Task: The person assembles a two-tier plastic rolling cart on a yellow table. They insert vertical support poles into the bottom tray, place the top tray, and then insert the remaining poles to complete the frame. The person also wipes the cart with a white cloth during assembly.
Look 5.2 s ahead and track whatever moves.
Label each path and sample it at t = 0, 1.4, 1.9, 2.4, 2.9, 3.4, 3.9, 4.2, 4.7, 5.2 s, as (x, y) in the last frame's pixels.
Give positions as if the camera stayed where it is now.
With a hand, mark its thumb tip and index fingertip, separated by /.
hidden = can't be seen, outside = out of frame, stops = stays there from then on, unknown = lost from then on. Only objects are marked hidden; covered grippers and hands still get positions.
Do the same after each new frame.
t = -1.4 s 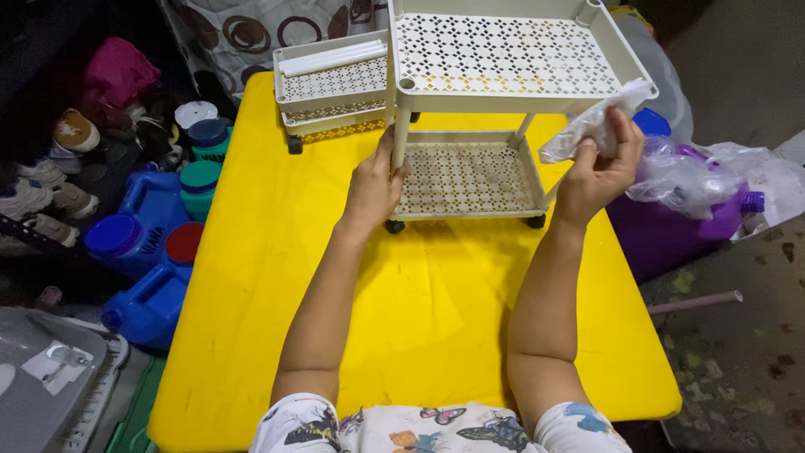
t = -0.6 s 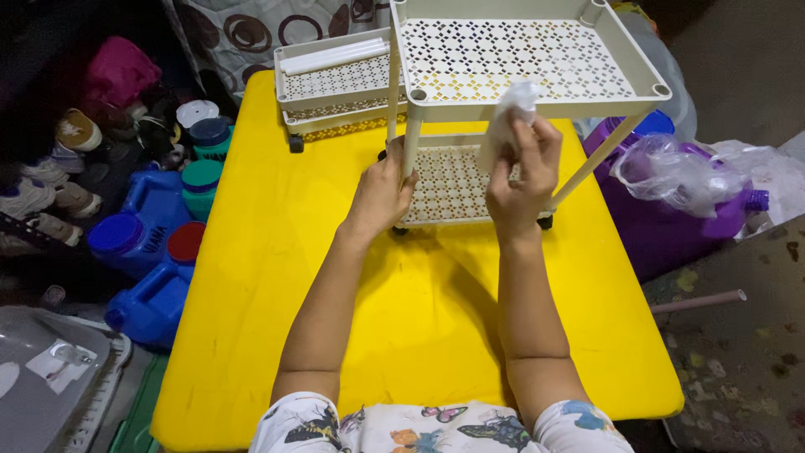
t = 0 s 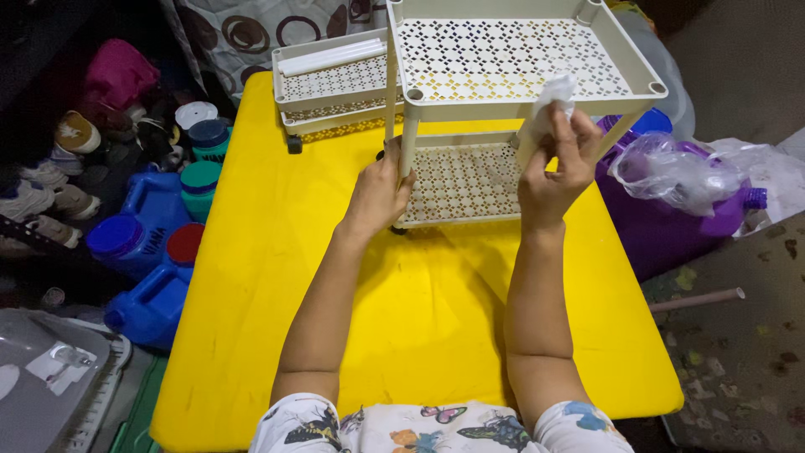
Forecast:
white cloth: (547, 111) (504, 120) (578, 121) (607, 118) (592, 120) (575, 123) (551, 125) (576, 122) (513, 127) (620, 119)
right hand: (550, 147)/(555, 106) (510, 153)/(506, 113) (577, 146)/(586, 103) (600, 146)/(616, 102) (585, 146)/(600, 102) (569, 147)/(581, 104) (556, 146)/(555, 112) (577, 147)/(580, 112) (517, 151)/(515, 112) (616, 147)/(633, 106)

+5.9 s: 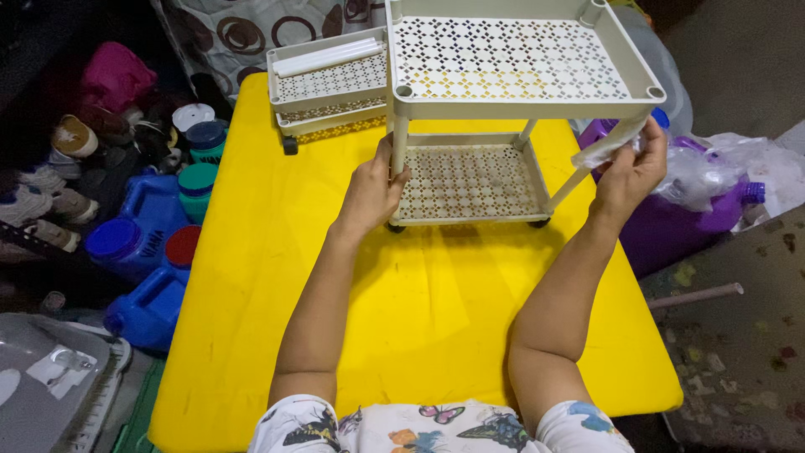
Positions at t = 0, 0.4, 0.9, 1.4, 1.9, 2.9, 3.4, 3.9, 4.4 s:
two-tier beige rolling cart: (491, 116) (496, 120) (524, 120) (574, 101) (524, 98) (504, 118) stops
white cloth: (610, 145) (617, 161) (635, 144) (627, 140) (482, 145) (462, 180) (472, 183) (487, 153) (487, 150)
left hand: (406, 170)/(394, 134) (402, 165)/(388, 124) (413, 186)/(409, 151) (416, 188)/(415, 157) (436, 201)/(437, 168) (449, 194)/(442, 165) (452, 191)/(447, 183) (434, 180)/(423, 155) (437, 191)/(436, 165)
right hand: (626, 143)/(637, 118) (640, 154)/(635, 133) (659, 137)/(663, 125) (639, 129)/(651, 125) (493, 138)/(502, 128) (460, 188)/(468, 171) (462, 189)/(475, 169) (500, 166)/(491, 152) (477, 169)/(484, 143)

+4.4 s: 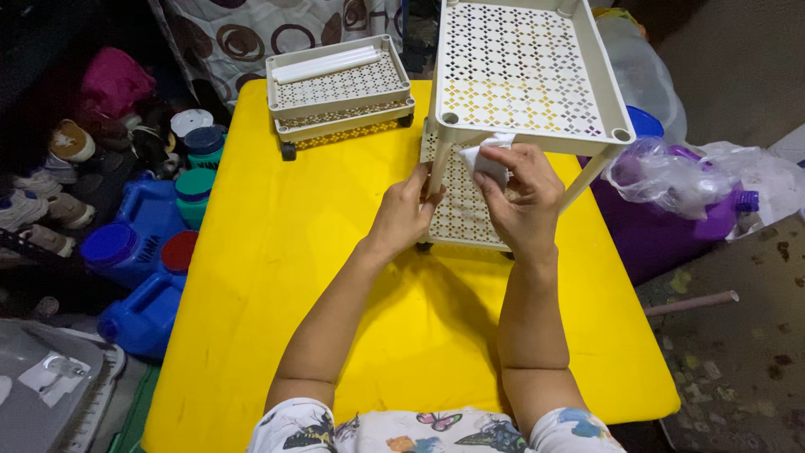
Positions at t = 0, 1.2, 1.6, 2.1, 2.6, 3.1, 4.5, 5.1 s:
white cloth: (487, 156) (499, 155) (489, 154) (489, 147) (555, 146) (560, 151) (527, 155) (530, 153)
right hand: (477, 175)/(484, 149) (494, 169)/(499, 151) (485, 168)/(489, 148) (481, 167)/(485, 138) (554, 163)/(555, 140) (562, 164)/(563, 138) (530, 178)/(528, 152) (536, 163)/(536, 149)

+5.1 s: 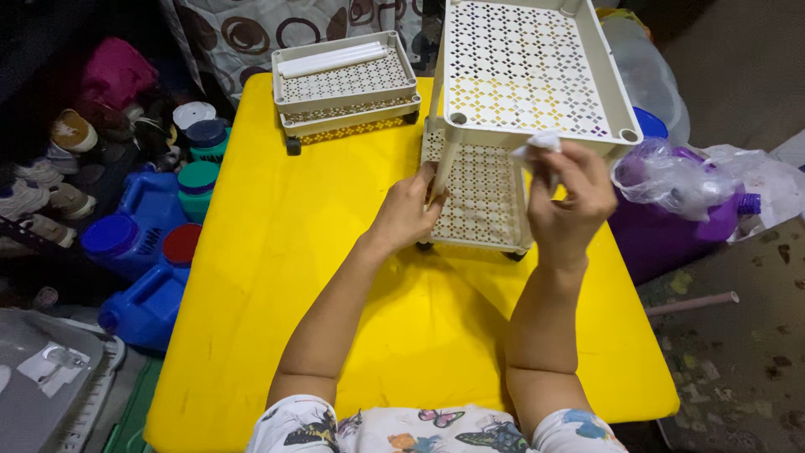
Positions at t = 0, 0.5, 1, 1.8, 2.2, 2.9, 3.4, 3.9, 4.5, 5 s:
two-tier beige rolling cart: (507, 126) (506, 125) (506, 126) (509, 125) (508, 126) (508, 126) (512, 127) (504, 125) (499, 112) (514, 111)
white cloth: (537, 151) (563, 150) (564, 150) (574, 150) (618, 150) (529, 142) (633, 142) (652, 136) (591, 147) (588, 145)
left hand: (443, 196)/(439, 171) (445, 194)/(439, 172) (447, 194)/(438, 175) (447, 196)/(442, 173) (448, 196)/(441, 173) (449, 196)/(443, 171) (449, 195)/(443, 173) (437, 189)/(436, 162) (415, 176)/(411, 141) (420, 194)/(414, 159)
right hand: (543, 161)/(543, 147) (568, 163)/(569, 148) (570, 166)/(570, 149) (579, 171)/(582, 151) (623, 175)/(620, 159) (533, 163)/(532, 145) (630, 170)/(630, 152) (632, 154)/(654, 124) (586, 156)/(602, 149) (566, 162)/(594, 149)

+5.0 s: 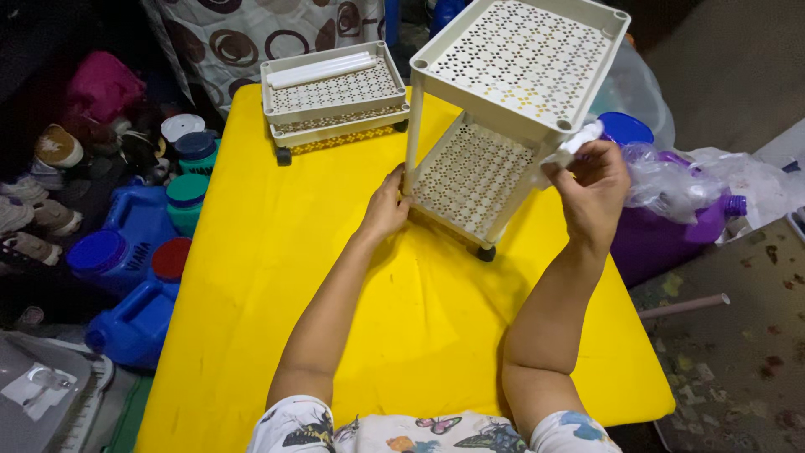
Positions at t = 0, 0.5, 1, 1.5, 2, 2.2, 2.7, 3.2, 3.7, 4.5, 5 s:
two-tier beige rolling cart: (499, 116) (544, 99) (547, 98) (546, 95) (546, 95) (546, 95) (546, 95) (560, 91) (549, 99) (544, 93) (544, 93)
white cloth: (572, 147) (667, 140) (654, 136) (547, 166) (486, 187) (484, 186) (488, 183) (487, 184) (498, 188) (427, 238) (435, 251)
beige perforated tray: (332, 83) (332, 83) (332, 83) (332, 83) (335, 70) (327, 72) (328, 80) (329, 69) (364, 143) (366, 158) (368, 156)
beige perforated tray with wheels: (337, 115) (337, 115) (337, 115) (337, 115) (345, 100) (343, 101) (342, 105) (345, 97) (373, 173) (373, 194) (373, 194)
bunch of white poles: (321, 69) (321, 69) (321, 69) (321, 69) (323, 58) (314, 59) (311, 67) (310, 53) (356, 141) (364, 181) (368, 179)
left hand: (411, 198)/(404, 164) (458, 215)/(458, 184) (464, 199)/(471, 181) (345, 165)/(341, 128) (330, 152)/(332, 111) (321, 128)/(319, 123) (330, 135)/(332, 134) (334, 146)/(339, 137) (328, 217)/(343, 198) (369, 199)/(365, 185) (310, 179)/(291, 164)
right hand: (551, 165)/(577, 152) (630, 145)/(657, 146) (627, 156)/(644, 145) (552, 188)/(556, 173) (497, 200)/(492, 149) (497, 200)/(494, 151) (500, 196)/(501, 147) (500, 195)/(503, 148) (509, 199)/(515, 156) (432, 234)/(431, 225) (446, 201)/(451, 190)

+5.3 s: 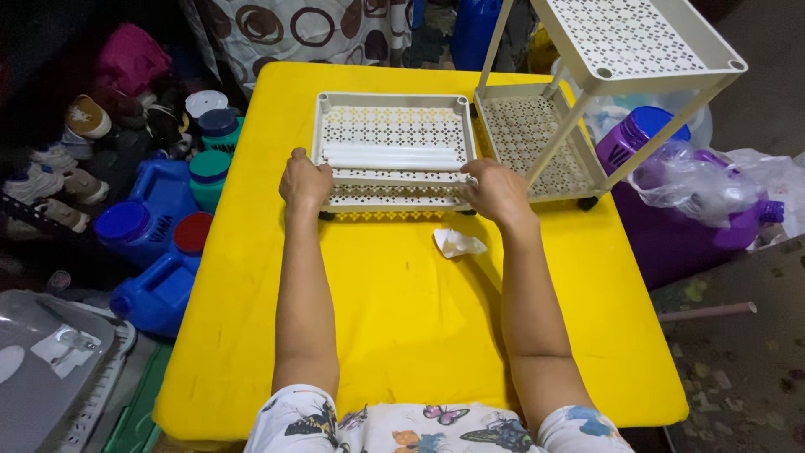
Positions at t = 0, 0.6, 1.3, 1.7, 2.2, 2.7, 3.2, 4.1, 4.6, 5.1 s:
beige perforated tray: (394, 136) (395, 128) (402, 124) (400, 130) (388, 121) (401, 157) (399, 166) (387, 144) (398, 136) (396, 137)
beige perforated tray with wheels: (395, 176) (395, 176) (395, 176) (395, 176) (395, 176) (395, 176) (401, 186) (390, 158) (398, 150) (396, 152)
bunch of white poles: (391, 157) (390, 152) (396, 169) (398, 157) (483, 95) (469, 119) (460, 141) (407, 154) (371, 181) (395, 224)
left hand: (322, 166)/(303, 155) (322, 146)/(305, 116) (325, 154)/(323, 110) (327, 149)/(317, 117) (300, 138)/(290, 123) (325, 161)/(322, 145) (337, 179)/(313, 179) (370, 160)/(332, 131) (366, 169)/(355, 143) (359, 162)/(348, 144)
right hand: (465, 187)/(466, 171) (439, 189)/(446, 149) (436, 198)/(439, 165) (438, 187)/(441, 174) (478, 155)/(498, 146) (476, 176)/(493, 156) (478, 191)/(488, 174) (420, 200)/(429, 196) (408, 220)/(396, 201) (435, 235)/(424, 233)

